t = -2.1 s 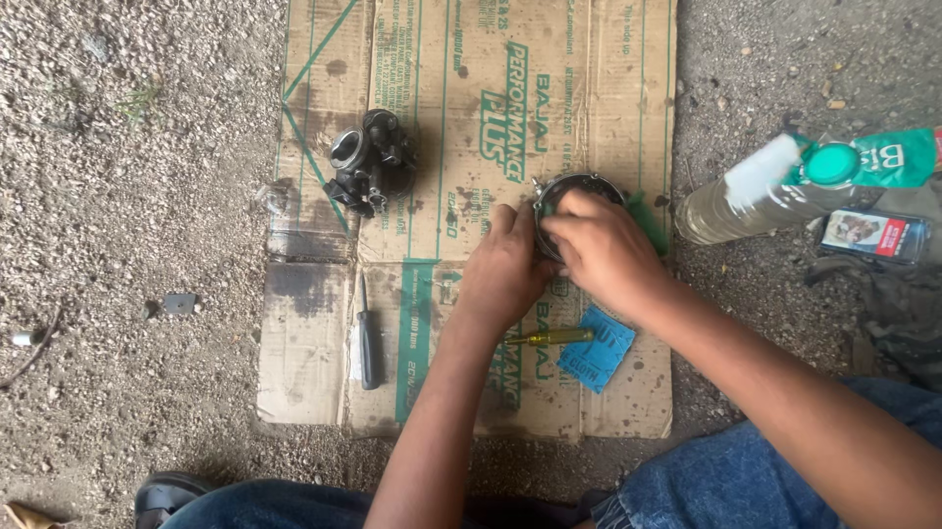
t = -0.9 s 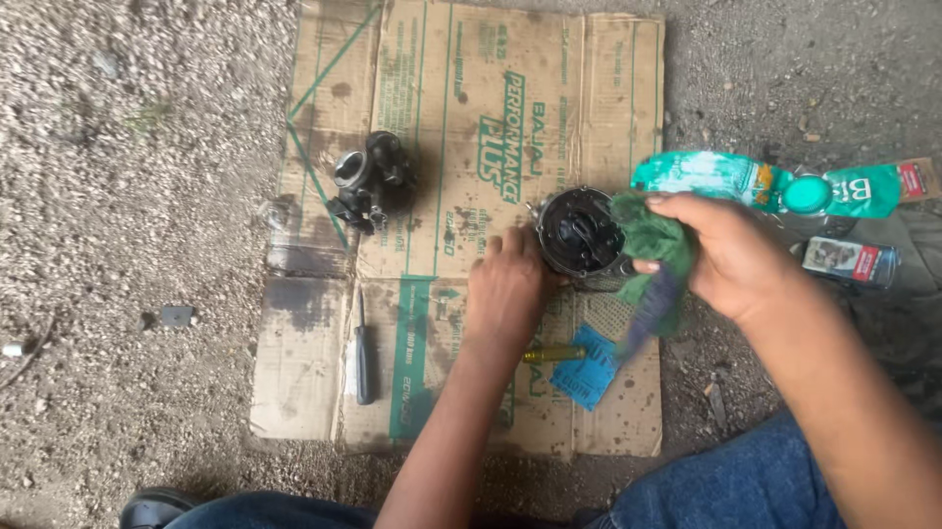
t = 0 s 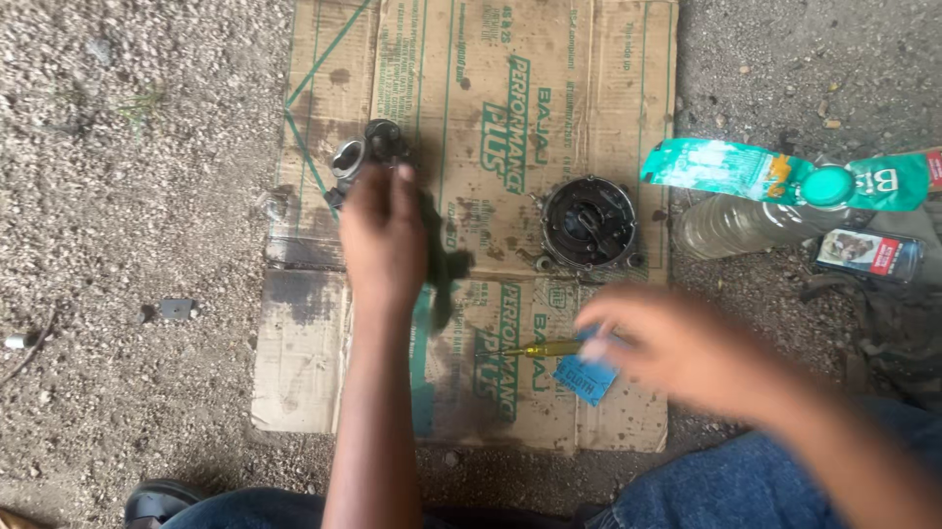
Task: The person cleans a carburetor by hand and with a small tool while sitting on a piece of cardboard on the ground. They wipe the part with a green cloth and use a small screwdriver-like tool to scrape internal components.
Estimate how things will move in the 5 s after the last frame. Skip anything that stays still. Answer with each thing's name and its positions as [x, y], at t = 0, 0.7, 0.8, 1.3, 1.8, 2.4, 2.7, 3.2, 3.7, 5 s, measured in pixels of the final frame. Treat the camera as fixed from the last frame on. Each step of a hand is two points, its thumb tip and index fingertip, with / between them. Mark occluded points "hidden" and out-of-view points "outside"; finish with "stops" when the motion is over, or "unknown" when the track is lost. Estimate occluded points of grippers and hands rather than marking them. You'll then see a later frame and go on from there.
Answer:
green and purple cloth: [439, 262] [421, 294] stops
small yellow screwdriver: [548, 348] [618, 245] [600, 257] [584, 251] [580, 258] [580, 264] [576, 261] [575, 266] [574, 271] [566, 263]
left hand: [403, 176]/[416, 196] [535, 249]/[536, 219] [554, 271]/[533, 227] [544, 259]/[542, 217] [542, 259]/[543, 218] [542, 259]/[540, 217] [544, 259]/[540, 217] [544, 259]/[541, 219] [544, 260]/[540, 216] [548, 252]/[547, 210]
right hand: [589, 358]/[583, 331] [631, 268]/[625, 235] [604, 274]/[597, 241] [593, 276]/[582, 238] [586, 276]/[576, 244] [581, 274]/[575, 244] [581, 276]/[574, 247] [579, 287]/[572, 251] [582, 300]/[572, 261] [571, 273]/[562, 242]

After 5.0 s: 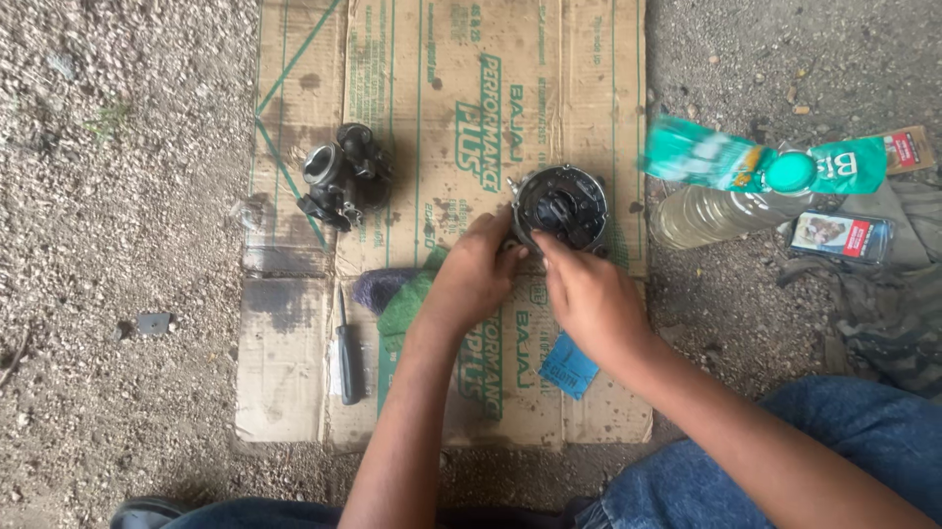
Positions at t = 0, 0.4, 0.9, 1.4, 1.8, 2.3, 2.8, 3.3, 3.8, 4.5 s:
round black metal carburetor housing: [561, 212] [562, 215] [562, 215] [555, 210] [559, 213] [558, 218] [560, 219] [554, 225] stops
green and purple cloth: [399, 294] [448, 283] [463, 261] [406, 271] stops
small yellow screwdriver: [543, 257] [546, 251] [532, 262] [578, 222] [569, 229] [556, 225] [555, 240] [581, 217] [574, 210] [568, 192]
left hand: [524, 247]/[521, 206] [450, 257]/[428, 244] [434, 221]/[439, 214] [560, 249]/[504, 215] [554, 265]/[508, 245] [547, 265]/[508, 239] [548, 266]/[510, 234] [550, 268]/[492, 257] [550, 266]/[506, 194] [549, 272]/[511, 197]
right hand: [548, 267]/[538, 237] [561, 281]/[547, 250] [546, 282]/[534, 267] [571, 224]/[566, 208] [562, 231]/[555, 217] [563, 226]/[550, 220] [560, 242]/[546, 232] [586, 223]/[568, 208] [575, 209]/[566, 199] [602, 203]/[573, 186]

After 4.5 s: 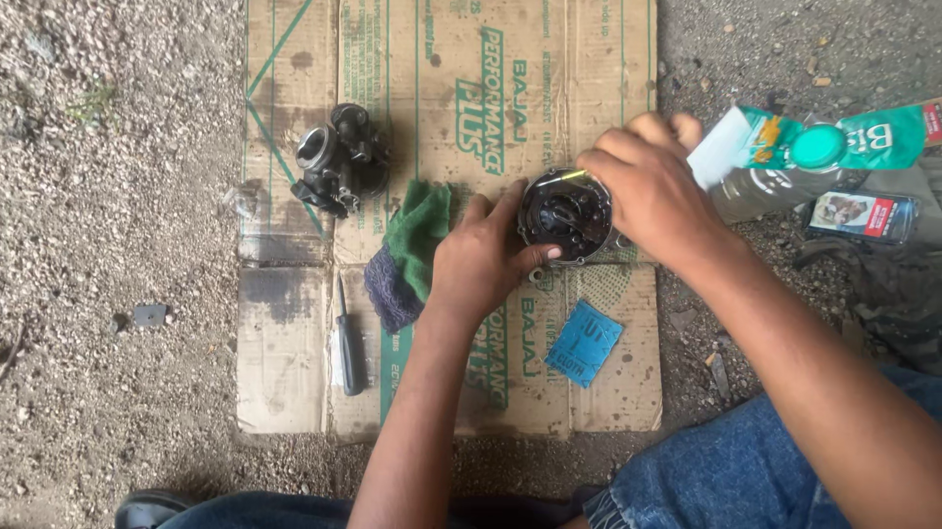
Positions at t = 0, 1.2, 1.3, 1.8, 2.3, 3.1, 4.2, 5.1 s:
round black metal carburetor housing: [565, 215] [565, 220] [561, 214] [533, 171] [530, 174] [533, 177] [541, 181] [550, 186]
small yellow screwdriver: [578, 173] [567, 187] [572, 176] [584, 168] [585, 191] [574, 165] [590, 178] [602, 197]
left hand: [558, 257]/[519, 179] [580, 286]/[501, 194] [523, 256]/[491, 165] [528, 234]/[490, 172] [513, 240]/[498, 171] [521, 208]/[483, 160] [528, 221]/[509, 147] [525, 223]/[515, 146]
right hand: [614, 185]/[584, 166] [606, 198]/[577, 181] [606, 199]/[584, 172] [594, 179]/[586, 158] [591, 194]/[589, 178] [578, 176]/[575, 166] [591, 185]/[596, 181] [610, 207]/[613, 199]

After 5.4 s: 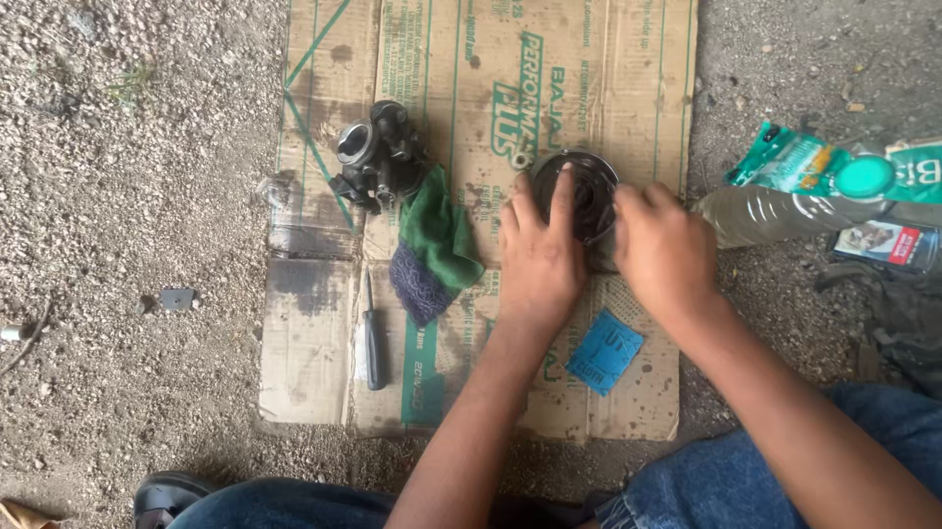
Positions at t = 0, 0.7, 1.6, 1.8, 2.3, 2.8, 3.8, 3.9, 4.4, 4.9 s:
small yellow screwdriver: [618, 209] [618, 189] [619, 186] [620, 185] [616, 187] [621, 196] [638, 190] [640, 187] [639, 182] [648, 179]
left hand: [565, 240]/[561, 166] [571, 239]/[554, 168] [576, 245]/[558, 180] [572, 244]/[552, 174] [573, 246]/[560, 170] [574, 248]/[554, 173] [568, 232]/[534, 224] [552, 223]/[530, 217] [544, 229]/[563, 230] [556, 228]/[527, 182]
right hand: [622, 220]/[622, 197] [623, 207]/[620, 189] [621, 209]/[618, 187] [624, 204]/[621, 187] [620, 208]/[618, 190] [625, 208]/[626, 194] [639, 193]/[639, 179] [642, 190]/[641, 176] [642, 186]/[643, 173] [645, 187]/[648, 175]

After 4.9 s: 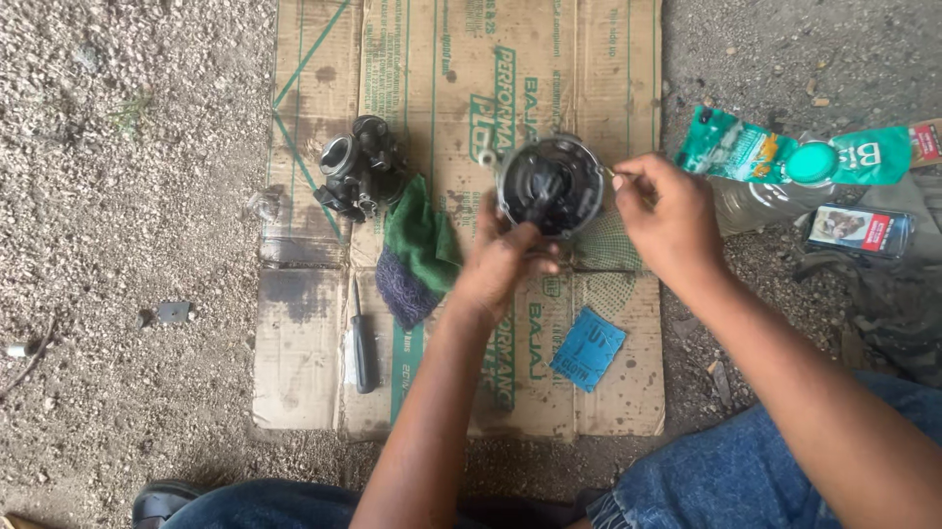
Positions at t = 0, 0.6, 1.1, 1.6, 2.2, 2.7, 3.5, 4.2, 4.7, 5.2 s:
round black metal carburetor housing: [551, 187] [509, 167] [475, 163] [444, 164] [526, 235] [519, 230] [522, 230] [528, 234] stops
small yellow screwdriver: [620, 175] [606, 180] [603, 182] [599, 180] [597, 182] [585, 210] [550, 206] [564, 214] [554, 203] [556, 204]
left hand: [535, 227]/[507, 185] [523, 216]/[489, 167] [494, 194]/[461, 193] [455, 203]/[432, 206] [484, 215]/[484, 247] [531, 279]/[469, 166] [524, 290]/[484, 178] [520, 286]/[493, 179] stops
right hand: [617, 183]/[620, 171] [607, 185]/[612, 175] [604, 187]/[609, 181] [602, 185]/[602, 179] [599, 189]/[601, 183] [576, 220]/[568, 205] [552, 218]/[547, 207] [566, 219]/[567, 216] [561, 219]/[560, 210] [558, 213]/[557, 204]

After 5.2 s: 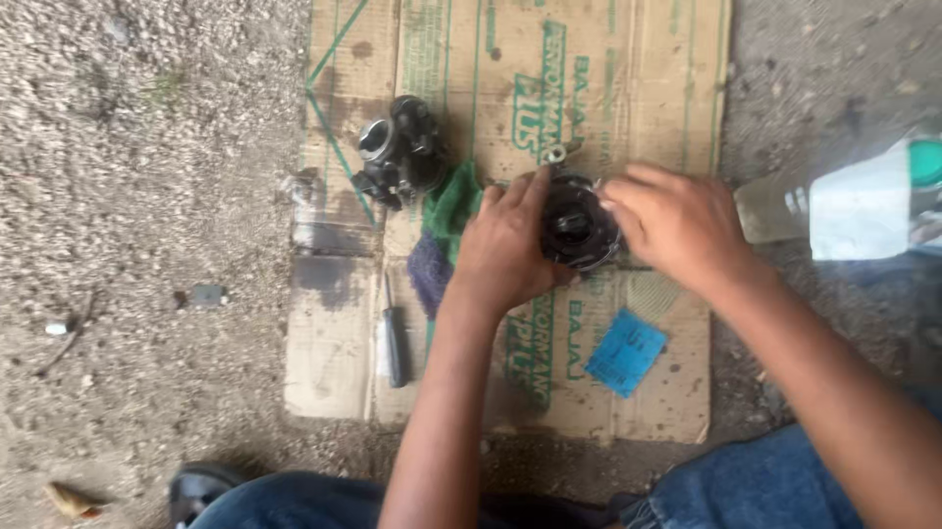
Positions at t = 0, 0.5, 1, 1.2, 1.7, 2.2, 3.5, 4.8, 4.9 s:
round black metal carburetor housing: [575, 225] [584, 218] [586, 213] [586, 212] [582, 208] [583, 212] stops
small yellow screwdriver: [606, 194] [606, 185] [629, 194] [623, 189] [621, 182] [631, 185] [623, 183] [624, 174] [629, 184]
left hand: [569, 278]/[544, 162] [576, 273]/[548, 163] [581, 271]/[546, 159] stops
right hand: [608, 204]/[608, 193] [620, 199]/[609, 187] [633, 201]/[630, 189] [634, 203]/[629, 192] [630, 201]/[627, 187] [636, 198]/[633, 189] [628, 199]/[624, 184] [628, 200]/[631, 186] [640, 205]/[639, 195]

